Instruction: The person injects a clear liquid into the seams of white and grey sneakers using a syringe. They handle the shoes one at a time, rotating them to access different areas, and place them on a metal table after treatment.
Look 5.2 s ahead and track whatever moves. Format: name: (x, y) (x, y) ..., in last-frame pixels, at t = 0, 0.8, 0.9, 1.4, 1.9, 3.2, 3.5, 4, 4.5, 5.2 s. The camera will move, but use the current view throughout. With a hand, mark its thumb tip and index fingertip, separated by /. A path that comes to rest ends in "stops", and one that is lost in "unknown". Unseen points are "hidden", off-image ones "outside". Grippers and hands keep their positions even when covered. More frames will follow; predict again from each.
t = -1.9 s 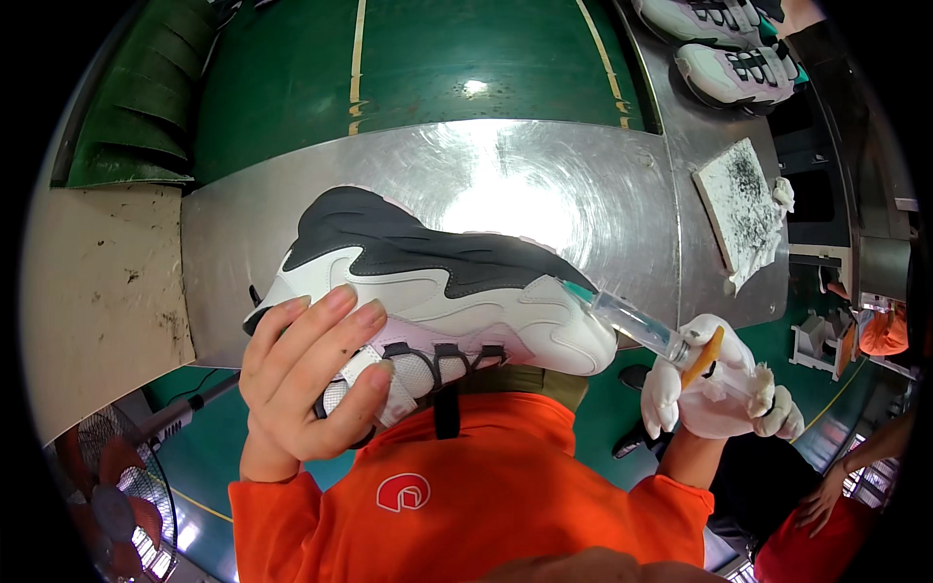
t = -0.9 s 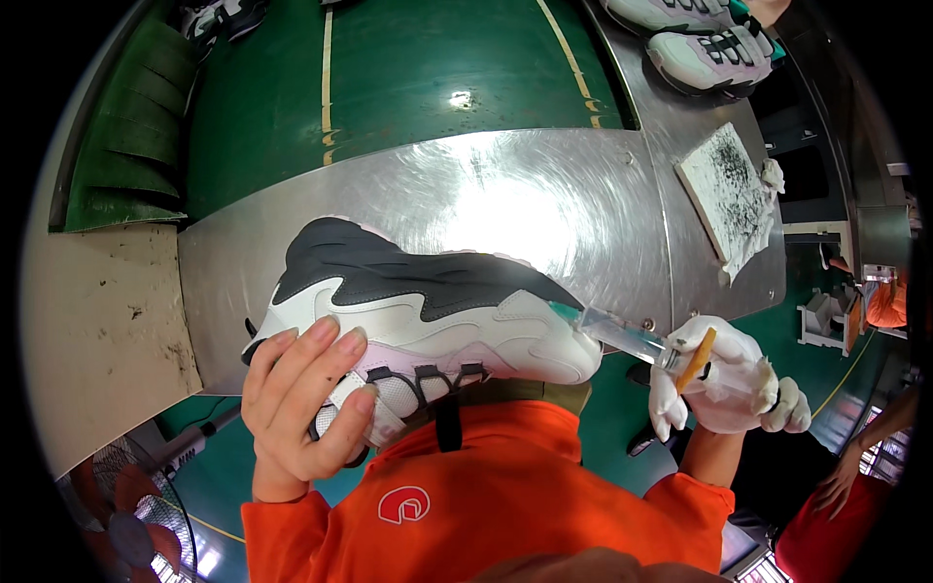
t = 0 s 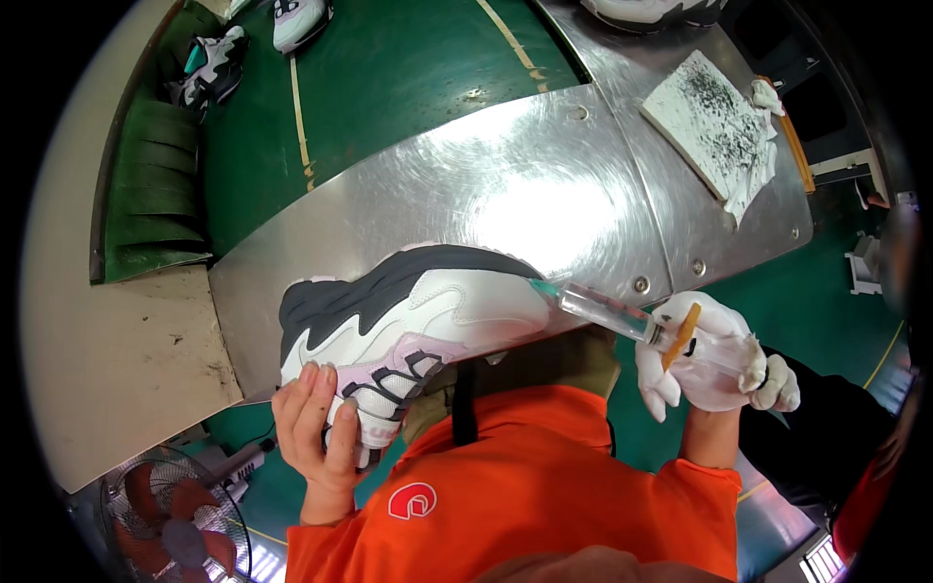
clear syringe with green tip: (636, 324) (631, 357) (626, 362) (576, 330) (555, 322) (327, 192) (388, 188) (464, 184) (674, 195) (629, 254)
white, pink and grey sneaker: (405, 332) (405, 330) (403, 329) (410, 275) (411, 240) (373, 265) (384, 258) (395, 249) (345, 282) (363, 274)
left hand: (351, 405)/(348, 402) (395, 400)/(361, 409) (395, 399)/(359, 403) (363, 345)/(320, 287) (340, 347)/(319, 230) (221, 203)/(249, 169) (229, 198)/(259, 173) (234, 197)/(265, 176) (324, 421)/(323, 409) (316, 299)/(341, 226)
right hand: (761, 377)/(651, 319) (731, 469)/(627, 344) (705, 473)/(621, 344) (580, 482)/(572, 358) (557, 448)/(551, 348) (363, 184)/(356, 163) (432, 180)/(406, 174) (547, 204)/(493, 164) (643, 288)/(685, 188) (566, 359)/(647, 219)

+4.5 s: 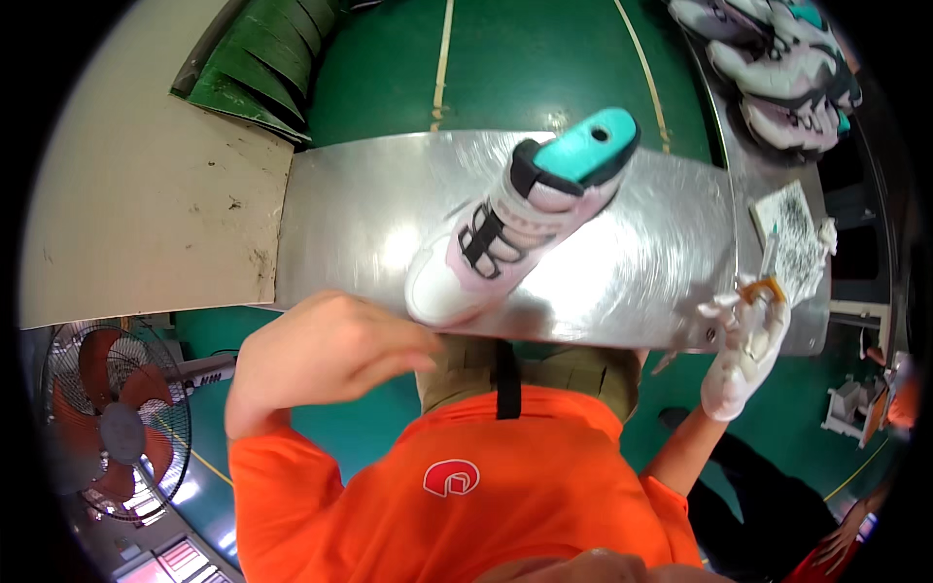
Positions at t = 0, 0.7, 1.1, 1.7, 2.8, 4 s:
clear syringe with green tip: (767, 277) (733, 304) (748, 308) (749, 280) (831, 330) (851, 313)
white, pink and grey sneaker: (518, 226) (554, 227) (577, 229) (545, 231) (740, 235) (785, 241)
left hand: (420, 354)/(424, 341) (469, 227)/(576, 178) (499, 230)/(593, 190) (501, 232)/(556, 205) (701, 170)/(766, 217) (762, 188)/(811, 234)
right hand: (732, 331)/(769, 276) (665, 366)/(747, 285) (688, 357)/(765, 291) (677, 346)/(762, 268) (748, 385)/(841, 323) (754, 365)/(864, 326)

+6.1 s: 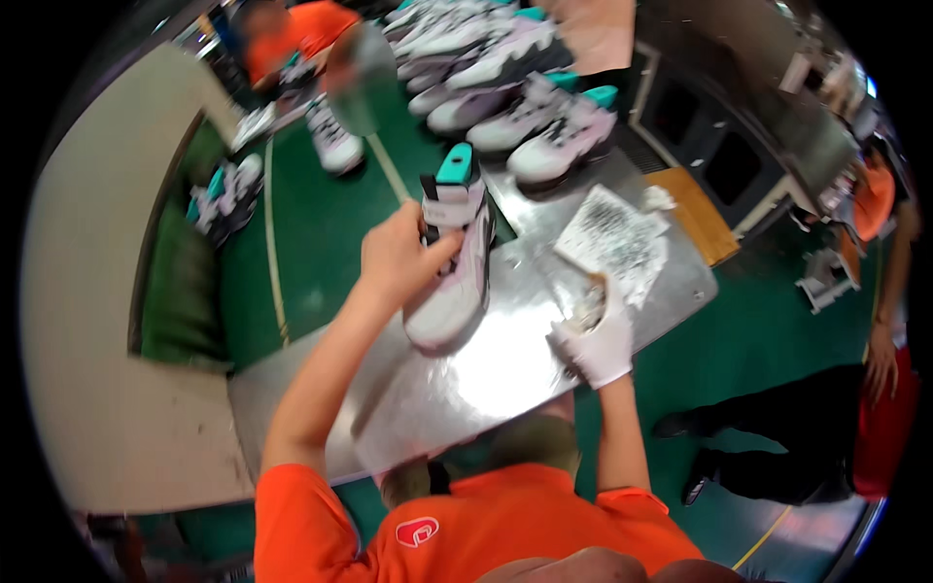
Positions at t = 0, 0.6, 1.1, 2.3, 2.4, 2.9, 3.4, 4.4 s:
clear syringe with green tip: (595, 284) (601, 285) (610, 314) (605, 321) (607, 331) (592, 351) (608, 277) (618, 325)
white, pink and grey sneaker: (452, 262) (360, 386) (357, 411) (381, 411) (382, 407) (324, 409) (310, 394) (396, 403)
left hand: (457, 236)/(421, 228) (357, 412)/(368, 379) (362, 460)/(366, 449) (350, 452)/(359, 429) (350, 451)/(359, 429) (353, 449)/(359, 437) (361, 449)/(357, 434) (361, 461)/(353, 431)
right hand: (551, 330)/(601, 275) (584, 322)/(602, 269) (599, 357)/(615, 295) (598, 378)/(609, 305) (595, 395)/(607, 321) (610, 381)/(609, 331) (604, 338)/(621, 271) (601, 385)/(616, 323)

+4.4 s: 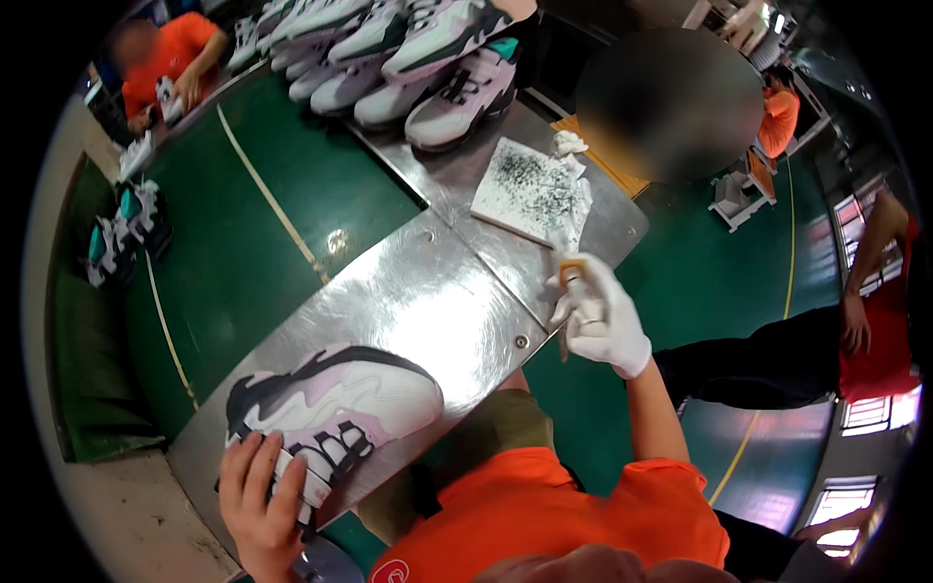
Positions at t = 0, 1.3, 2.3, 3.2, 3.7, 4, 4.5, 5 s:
clear syringe with green tip: (567, 270) (420, 349) (427, 345) (487, 359) (502, 373) (504, 380) (477, 388) (454, 399)
white, pink and grey sneaker: (335, 415) (293, 431) (306, 428) (344, 450) (345, 441) (346, 443) (341, 424) (319, 399)
left hand: (321, 500)/(299, 466) (306, 484)/(302, 475) (307, 485)/(305, 472) (355, 537)/(350, 505) (371, 530)/(360, 505) (373, 531)/(363, 503) (352, 505)/(311, 466) (316, 460)/(269, 407)
right hand: (565, 338)/(563, 268) (505, 303)/(422, 329) (519, 301)/(437, 331) (600, 336)/(485, 350) (603, 374)/(508, 359) (649, 396)/(505, 372) (543, 416)/(491, 390) (526, 497)/(458, 408)

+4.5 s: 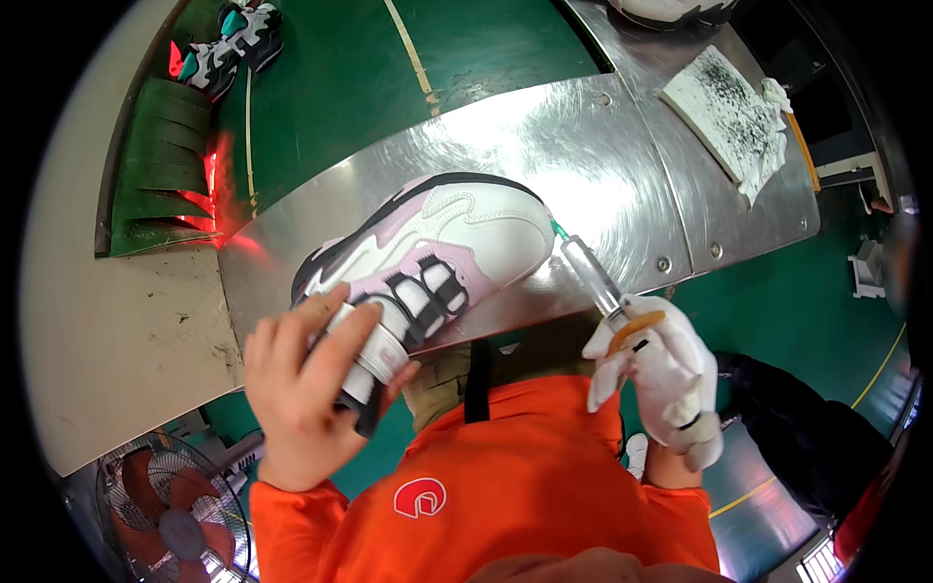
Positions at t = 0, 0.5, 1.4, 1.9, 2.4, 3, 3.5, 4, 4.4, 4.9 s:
clear syringe with green tip: (606, 299) (564, 294) (528, 191) (326, 158) (355, 112) (686, 186) (702, 230) (699, 241) (694, 200) (699, 148)
white, pink and grey sneaker: (423, 270) (409, 232) (311, 240) (331, 239) (352, 233) (352, 210) outside outside stops
white, pink and grey sneaker: outside outside outside outside outside outside outside outside outside (409, 224)
left hand: (392, 369)/(363, 309) (372, 304)/(341, 223) (224, 159)/(310, 47) (207, 194)/(237, 147) (220, 188)/(248, 154) (348, 225)/(318, 165) outside outside outside (439, 336)/(454, 331)
right hand: (668, 377)/(616, 307) (578, 442)/(566, 308) (675, 365)/(577, 176) (377, 125)/(344, 131) (430, 82)/(377, 83) (616, 246)/(697, 165) (631, 267)/(703, 211) (629, 275)/(704, 228) (618, 231)/(703, 180) (655, 184)/(706, 131)

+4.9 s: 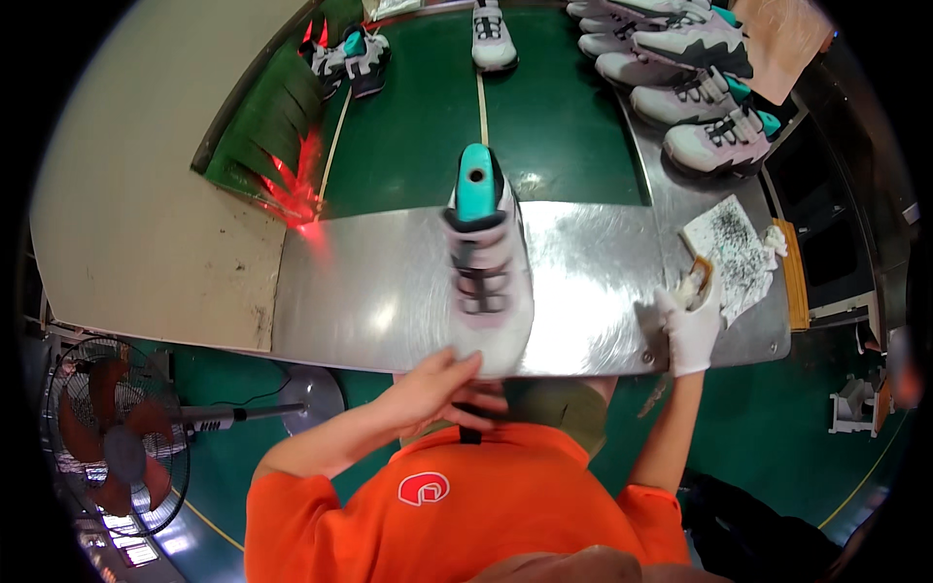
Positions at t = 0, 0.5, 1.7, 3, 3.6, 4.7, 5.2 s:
clear syringe with green tip: (698, 273) (717, 298) (592, 288) (611, 316) (629, 336) (627, 384) (598, 365)
white, pink and grey sneaker: (488, 270) (479, 283) (425, 271) (452, 280) (483, 305) (494, 311) (521, 277)
left hand: (481, 356)/(483, 361) (427, 277)/(452, 258) (419, 324)/(418, 317) (407, 326)/(415, 319) (427, 359)/(432, 349) (451, 369)/(438, 346) (455, 314)/(463, 260)
right hand: (659, 294)/(708, 261) (692, 322)/(717, 283) (689, 288)/(593, 280) (679, 324)/(625, 312) (707, 374)/(632, 328) (688, 483)/(630, 385) (573, 479)/(588, 384)

